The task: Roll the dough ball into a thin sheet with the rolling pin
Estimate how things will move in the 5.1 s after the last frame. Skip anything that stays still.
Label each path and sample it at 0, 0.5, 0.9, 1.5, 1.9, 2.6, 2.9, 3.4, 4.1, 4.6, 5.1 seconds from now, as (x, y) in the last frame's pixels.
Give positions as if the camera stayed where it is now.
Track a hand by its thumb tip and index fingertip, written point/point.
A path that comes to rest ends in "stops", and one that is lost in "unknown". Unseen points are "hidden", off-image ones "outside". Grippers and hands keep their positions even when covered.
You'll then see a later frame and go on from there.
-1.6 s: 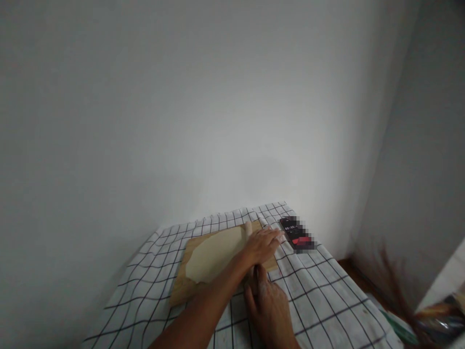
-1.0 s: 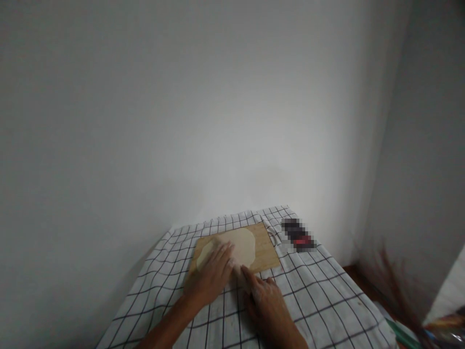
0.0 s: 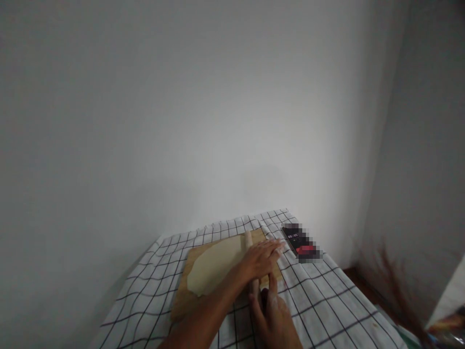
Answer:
wooden rolling pin: (252, 266) (234, 279) (220, 288) (245, 270) (261, 262) (223, 268) (232, 260) (224, 271) (228, 266) (219, 281) (205, 291)
left hand: (280, 251)/(285, 243) (232, 269)/(237, 266) (217, 290)/(217, 268) (266, 251)/(273, 242) (291, 244)/(301, 241) (255, 239)/(261, 240) (253, 238)/(256, 237) (231, 249)/(234, 246) (245, 242)/(245, 237) (223, 250)/(223, 244) (196, 286)/(203, 276)
right hand: (255, 293)/(265, 270) (245, 318)/(243, 287) (245, 330)/(237, 296) (247, 306)/(249, 282) (254, 292)/(266, 273) (245, 281)/(243, 272) (244, 285)/(246, 273) (236, 297)/(237, 277) (236, 294)/(240, 272) (233, 302)/(234, 281) (223, 317)/(222, 295)

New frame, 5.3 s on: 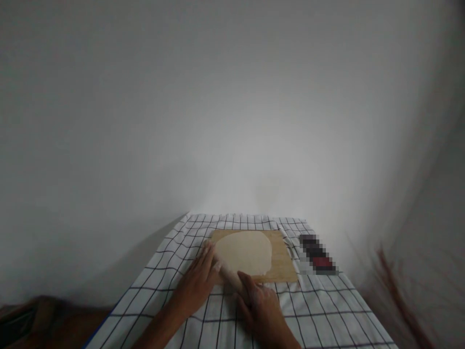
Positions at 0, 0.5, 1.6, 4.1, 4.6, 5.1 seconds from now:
wooden rolling pin: (225, 269) (270, 254) (283, 285) (258, 266) (241, 271) (244, 280)
left hand: (215, 266)/(218, 249) (273, 255)/(274, 242) (289, 264)/(294, 255) (279, 257)/(276, 245) (243, 272)/(251, 259) (238, 290)/(245, 260)
right hand: (240, 295)/(239, 273) (279, 288)/(275, 262) (313, 342)/(300, 302) unknown

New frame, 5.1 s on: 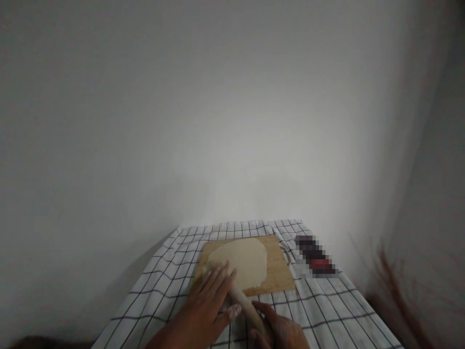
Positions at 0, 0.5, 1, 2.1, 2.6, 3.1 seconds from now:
wooden rolling pin: (238, 296) (257, 288) (258, 290) (247, 294) (257, 283) (262, 284)
left hand: (232, 309)/(237, 274) (275, 267)/(273, 256) (283, 268)/(279, 255) (251, 285)/(254, 262) unknown
right hand: (256, 331)/(253, 305) (264, 318)/(264, 292) (265, 329)/(262, 290) (260, 323)/(258, 301) (266, 316)/(267, 288) (268, 315)/(269, 285)

